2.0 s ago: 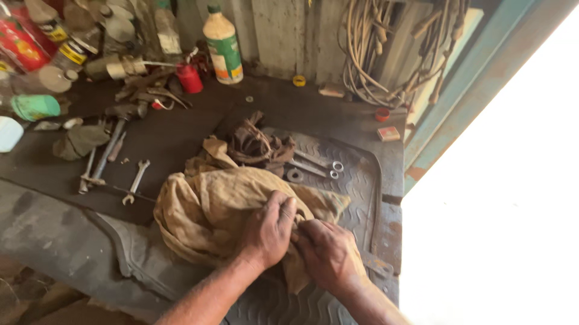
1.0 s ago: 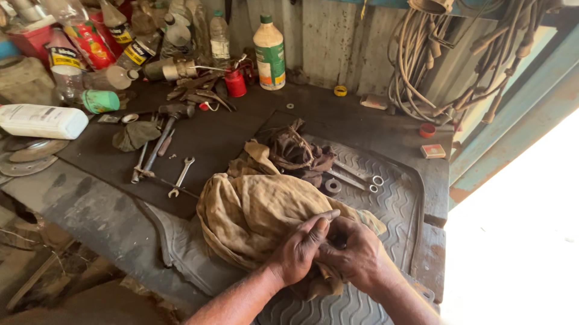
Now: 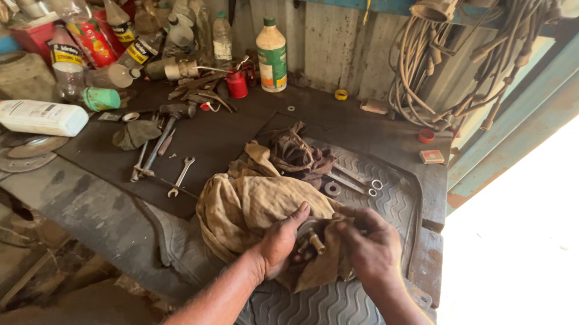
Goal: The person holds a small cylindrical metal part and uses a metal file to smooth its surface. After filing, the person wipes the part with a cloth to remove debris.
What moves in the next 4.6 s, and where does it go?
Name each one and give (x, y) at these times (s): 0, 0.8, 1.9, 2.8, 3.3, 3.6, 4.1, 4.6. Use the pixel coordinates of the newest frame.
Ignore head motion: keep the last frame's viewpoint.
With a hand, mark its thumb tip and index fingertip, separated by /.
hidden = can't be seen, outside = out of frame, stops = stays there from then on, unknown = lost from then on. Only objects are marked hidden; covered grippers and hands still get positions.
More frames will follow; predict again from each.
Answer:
small cylindrical metal part: (312, 239) (308, 238) (314, 232) (315, 225) (312, 216) (313, 223) (316, 212) (309, 213)
left hand: (305, 204)/(329, 223) (306, 203)/(318, 226) (312, 198)/(325, 224) (312, 201)/(322, 220) (307, 203)/(314, 214) (308, 199)/(319, 210) (311, 201)/(321, 214) (303, 201)/(319, 206)
right hand: (338, 224)/(337, 215) (324, 248)/(312, 225) (346, 262)/(325, 240) (330, 250)/(330, 237) (306, 247)/(308, 227) (333, 251)/(332, 239) (323, 225)/(326, 219) (347, 221)/(340, 210)

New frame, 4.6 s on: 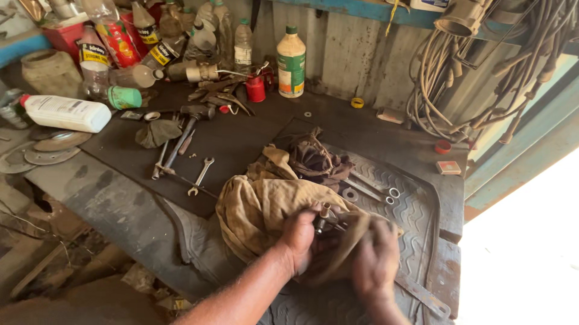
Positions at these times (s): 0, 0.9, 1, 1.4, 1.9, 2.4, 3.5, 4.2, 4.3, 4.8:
tan cloth rag: (276, 212) (277, 212) (277, 213) (279, 213) (277, 215) (276, 214) (278, 214) (311, 236) (309, 233) (283, 172)
small cylindrical metal part: (323, 218) (325, 218) (327, 220) (337, 227) (334, 231) (331, 217) (332, 225) (285, 175) (277, 167) (236, 124)
left hand: (317, 206)/(333, 212) (316, 202)/(333, 206) (315, 204)/(332, 205) (322, 214)/(334, 215) (322, 214)/(335, 213) (313, 200)/(342, 211) (314, 204)/(333, 209) (307, 235)/(308, 198) (301, 234)/(309, 197) (246, 123)/(252, 111)
right hand: (364, 228)/(356, 216) (355, 238)/(355, 225) (350, 237)/(350, 226) (332, 240)/(344, 234) (356, 228)/(359, 231) (329, 248)/(328, 222) (321, 254)/(322, 234) (393, 258)/(421, 244) (393, 259)/(422, 245) (398, 263)/(427, 248)

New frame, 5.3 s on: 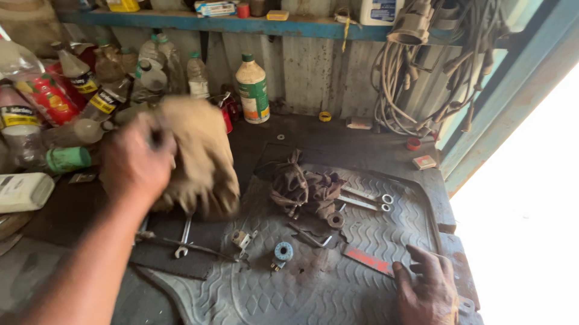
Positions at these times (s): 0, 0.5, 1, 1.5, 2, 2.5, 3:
tan cloth rag: (192, 158) (197, 193) stops
small cylindrical metal part: (157, 140) (197, 237) (301, 274) (356, 285) (335, 285) (347, 290) (353, 298)
flat reddish metal file blade: (385, 267) (385, 267) (380, 264) (505, 243) (471, 276) outside outside
left hand: (170, 136)/(163, 126) (208, 233)/(201, 230) (296, 282)/(304, 257) (362, 295)/(357, 274) (335, 305)/(329, 276) (348, 315)/(343, 280) (353, 321)/(351, 271)
right hand: (396, 266)/(412, 246) (396, 267)/(407, 251) (382, 267)/(390, 252) (504, 248)/(510, 243) (426, 305)/(426, 293) (408, 312)/(416, 314) (411, 306)/(415, 298)

